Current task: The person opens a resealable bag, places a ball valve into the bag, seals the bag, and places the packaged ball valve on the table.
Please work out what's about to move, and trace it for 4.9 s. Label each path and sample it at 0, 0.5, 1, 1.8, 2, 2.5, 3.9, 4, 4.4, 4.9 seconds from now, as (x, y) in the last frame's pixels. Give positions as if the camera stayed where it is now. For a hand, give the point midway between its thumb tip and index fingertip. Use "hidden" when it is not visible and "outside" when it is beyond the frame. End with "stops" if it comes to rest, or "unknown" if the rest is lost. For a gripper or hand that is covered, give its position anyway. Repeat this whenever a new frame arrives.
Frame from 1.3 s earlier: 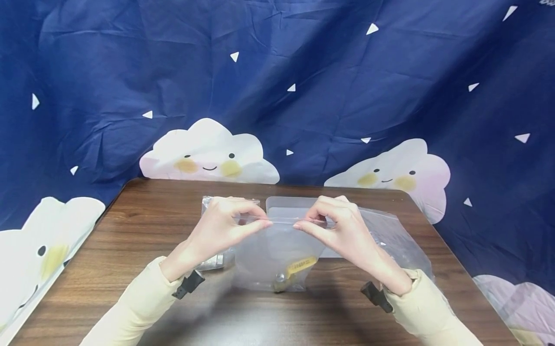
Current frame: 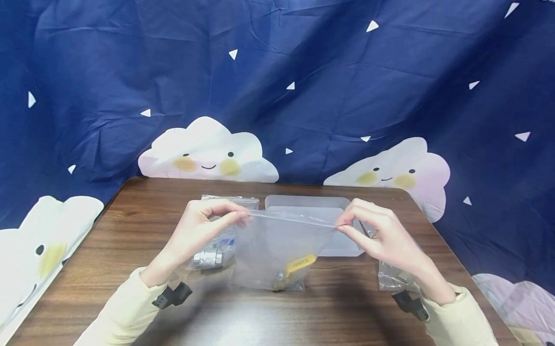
clear resealable bag with yellow-handled brass ball valve: (279, 250) (278, 249) (273, 250) (264, 261) (253, 264) (223, 263) (162, 266) (159, 265) (150, 262) (149, 254)
left hand: (254, 215) (256, 214) (255, 214) (243, 209) (230, 208) (196, 205) (141, 207) (137, 207) (126, 206) (134, 200)
right hand: (344, 229) (334, 241) (307, 260) (300, 273) (288, 276) (255, 284) (205, 305) (204, 306) (194, 304) (189, 300)

